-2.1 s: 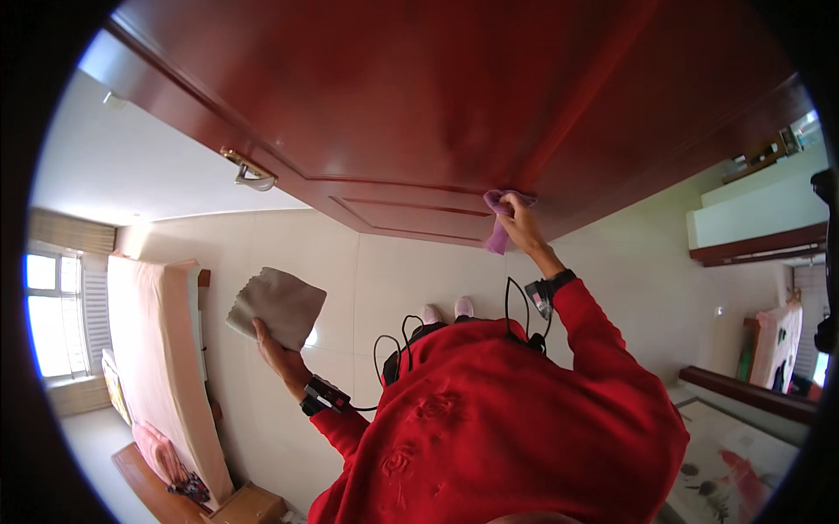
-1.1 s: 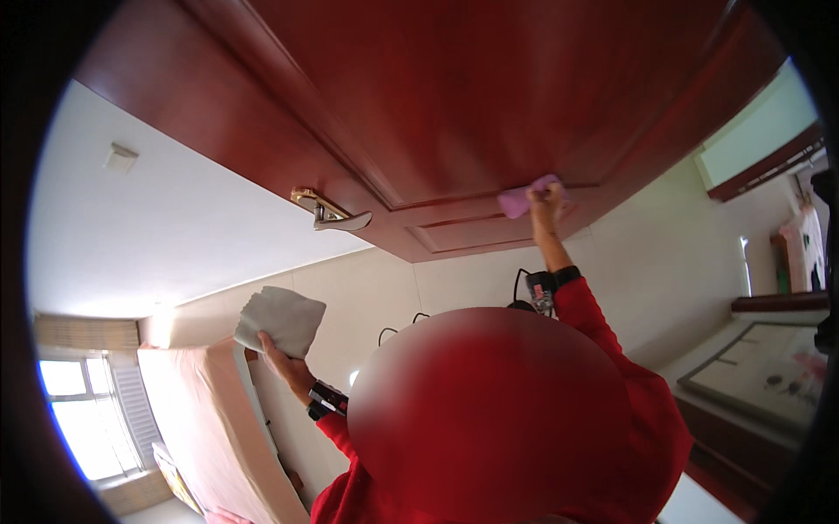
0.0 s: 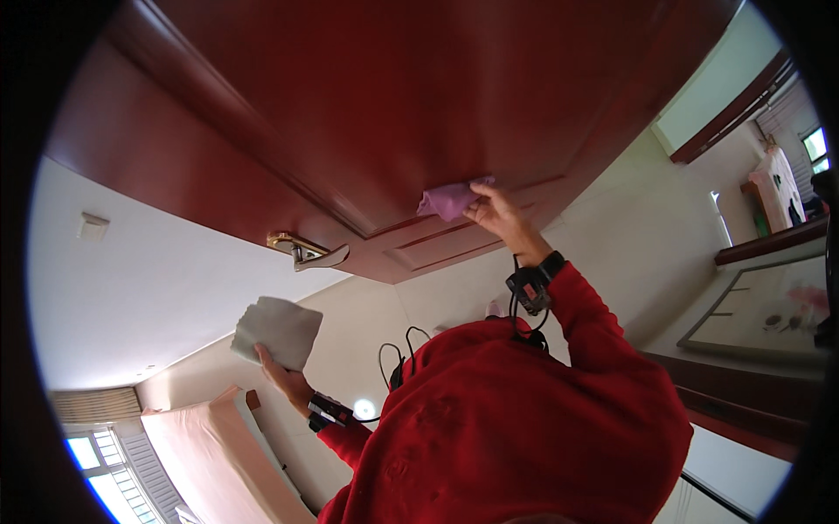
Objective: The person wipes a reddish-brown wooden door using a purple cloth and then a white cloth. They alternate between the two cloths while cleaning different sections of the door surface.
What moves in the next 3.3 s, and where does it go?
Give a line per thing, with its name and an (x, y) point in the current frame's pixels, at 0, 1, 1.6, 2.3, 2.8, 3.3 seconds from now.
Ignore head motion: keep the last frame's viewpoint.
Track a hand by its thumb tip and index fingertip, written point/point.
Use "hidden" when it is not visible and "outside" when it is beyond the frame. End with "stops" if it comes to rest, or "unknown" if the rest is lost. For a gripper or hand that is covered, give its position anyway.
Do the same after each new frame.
purple cloth: (451, 199) (480, 221) (571, 230) (492, 74) (446, 205) (441, 234)
grayish-white cloth: (278, 331) (287, 308) (284, 330) (281, 336) (276, 348) (281, 369)
left hand: (255, 347)/(262, 332) (263, 323)/(269, 311) (262, 344)/(270, 332) (260, 352)/(265, 338) (256, 365)/(261, 353) (265, 384)/(268, 371)
right hand: (473, 185)/(474, 179) (478, 216)/(479, 203) (586, 223)/(587, 218) (477, 110)/(467, 87) (452, 220)/(445, 215) (447, 211)/(436, 205)

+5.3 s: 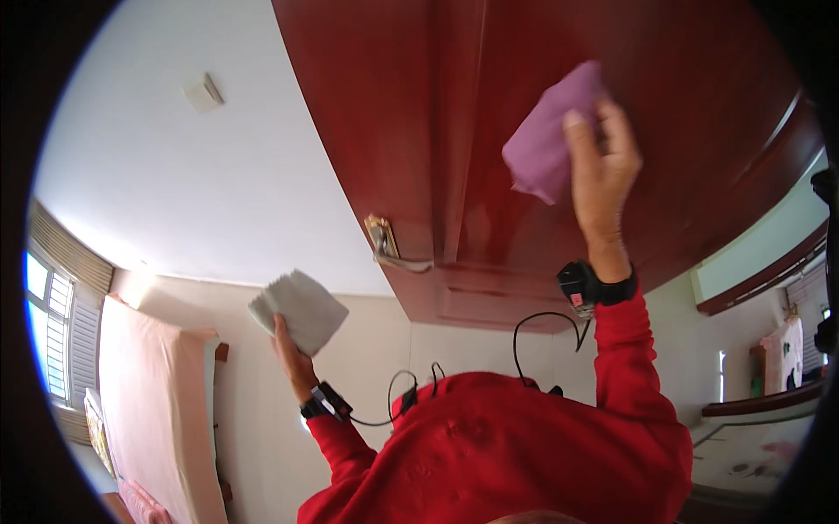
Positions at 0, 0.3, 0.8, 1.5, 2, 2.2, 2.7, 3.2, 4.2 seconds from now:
purple cloth: (548, 138) outside (465, 28) (468, 243) outside outside hidden hidden hidden
grayish-white cloth: (300, 310) (285, 330) (287, 324) (278, 337) (282, 320) (284, 326) (284, 327) (304, 299) (329, 289)
left hand: (276, 317)/(278, 307) (264, 336)/(270, 326) (266, 328)/(271, 318) (256, 340)/(261, 331) (259, 328)/(266, 314) (260, 331)/(267, 319) (263, 330)/(270, 318) (289, 303)/(296, 298) (310, 278)/(316, 267)

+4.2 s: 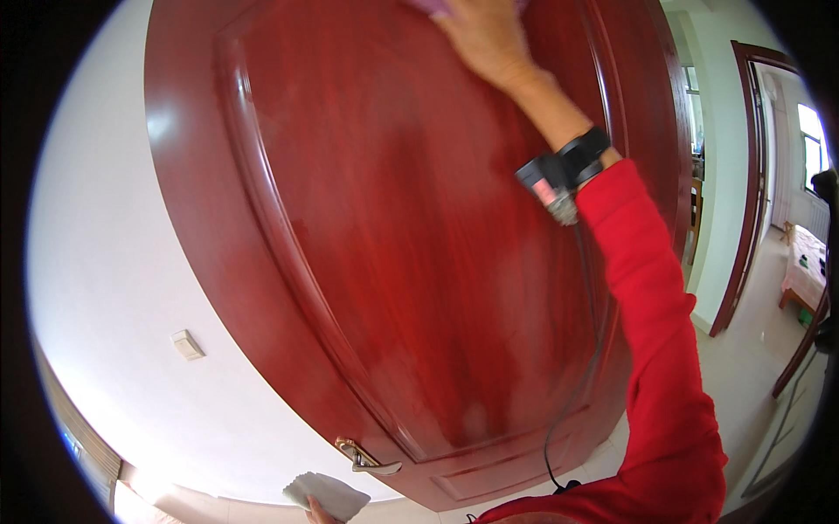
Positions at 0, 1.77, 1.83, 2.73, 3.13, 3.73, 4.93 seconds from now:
purple cloth: (433, 4) (314, 185) (310, 162) (361, 382) (373, 224) (598, 189) (554, 166)
grayish-white cloth: (328, 496) (299, 522) outside outside (299, 518) (304, 502) (308, 493)
left hand: (308, 489)/(313, 481) outside/(284, 518) outside/(282, 521) outside (277, 523)/(284, 512) (282, 505)/(286, 494) (285, 495)/(289, 486)
right hand: (441, 15)/outside (337, 244)/(310, 225) (349, 163)/(328, 134) (379, 397)/(367, 394) (399, 261)/(371, 240) (573, 215)/(590, 185) (534, 204)/(539, 168)

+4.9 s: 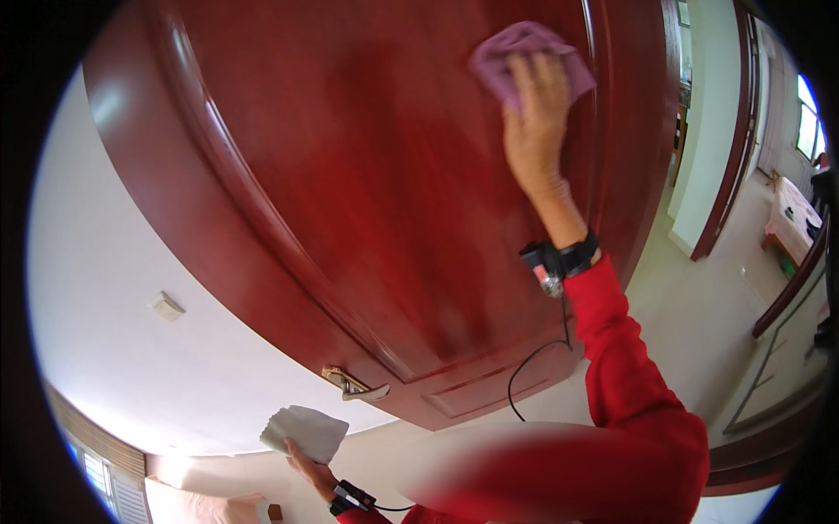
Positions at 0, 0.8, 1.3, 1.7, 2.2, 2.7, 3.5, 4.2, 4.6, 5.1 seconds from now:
purple cloth: (527, 60) (545, 30) (308, 115) (348, 307) (419, 367) (607, 108) (548, 279) (577, 147) (490, 275) (524, 336)
grayish-white cloth: (305, 432) (293, 456) (276, 431) (287, 460) (281, 477) (291, 430) (299, 419) (299, 432) stops
left hand: (284, 439)/(288, 429) (275, 461)/(277, 453) (258, 440)/(261, 433) (266, 470)/(271, 461) (262, 488)/(269, 478) (265, 441)/(275, 431) (282, 428)/(278, 419) (277, 440)/(283, 430) (281, 443)/(290, 434) (277, 443)/(288, 436)
right hand: (506, 100)/(510, 61) (540, 63)/(535, 29) (350, 116)/(319, 90) (368, 323)/(348, 323) (426, 380)/(420, 382) (636, 111)/(638, 86) (540, 295)/(534, 285) (565, 94)/(562, 68) (483, 298)/(474, 295) (522, 354)/(513, 352)

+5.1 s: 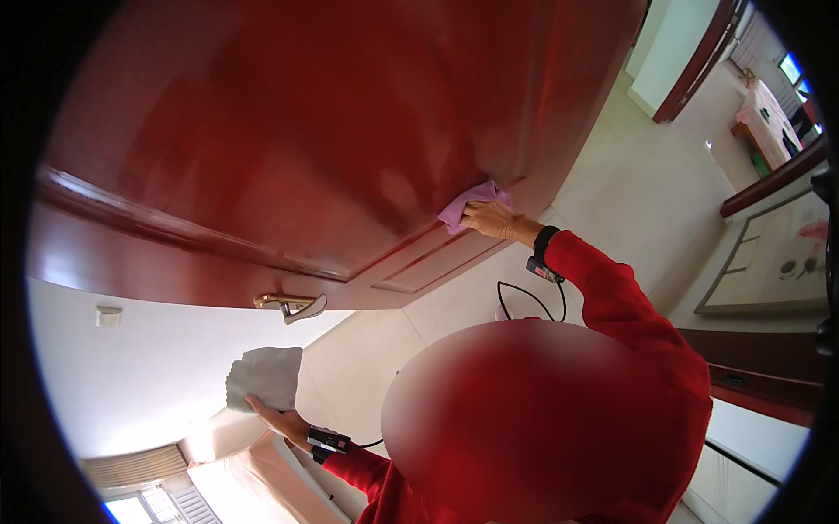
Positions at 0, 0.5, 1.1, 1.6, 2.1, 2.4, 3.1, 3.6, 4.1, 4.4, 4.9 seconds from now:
purple cloth: (469, 204) (543, 188) (489, 187) (497, 120) (468, 216) (426, 234) (516, 65) (458, 178) (484, 212) (462, 231) (357, 275)
grayish-white cloth: (265, 379) (260, 362) (259, 366) (260, 352) (264, 358) (262, 387) (253, 387) (246, 382) (253, 399) (261, 414) (264, 441)
left hand: (246, 398)/(254, 382) (240, 382)/(244, 368) (239, 385)/(244, 371) (240, 370)/(241, 360) (251, 382)/(254, 369) (257, 411)/(257, 396) (248, 407)/(250, 391) (244, 405)/(243, 386) (251, 420)/(250, 402) (263, 439)/(259, 422) (268, 462)/(263, 446)
right hand: (469, 225)/(459, 224) (546, 171)/(547, 164) (503, 164)/(507, 155) (495, 107)/(510, 102) (474, 198)/(478, 191) (436, 208)/(437, 203) (503, 64)/(518, 49) (451, 197)/(439, 185) (480, 206)/(481, 197) (462, 223)/(463, 213) (361, 252)/(361, 247)

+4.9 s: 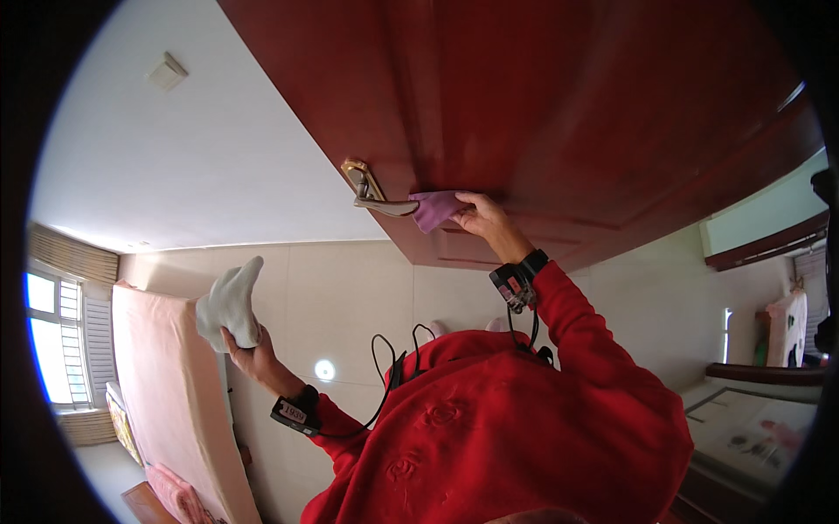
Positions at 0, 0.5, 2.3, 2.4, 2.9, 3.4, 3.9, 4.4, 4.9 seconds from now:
purple cloth: (437, 208) (435, 136) (561, 306) (585, 311) (590, 324) (593, 320) hidden hidden hidden
grayish-white cloth: (229, 305) (236, 284) (256, 195) (225, 159) (155, 58) outside hidden hidden hidden
left hand: (220, 330)/(225, 310) (221, 306)/(228, 289) (233, 207)/(239, 189) (209, 170)/(217, 148) (197, 45)/(191, 46) outside unknown
right hand: (458, 192)/(456, 188) (454, 127)/(462, 114) (567, 293)/(562, 282) (585, 307)/(584, 307) (593, 315)/(591, 318) (591, 284)/(589, 287) (591, 265)/(589, 267) (588, 260)/(586, 261) (586, 261)/(584, 261)

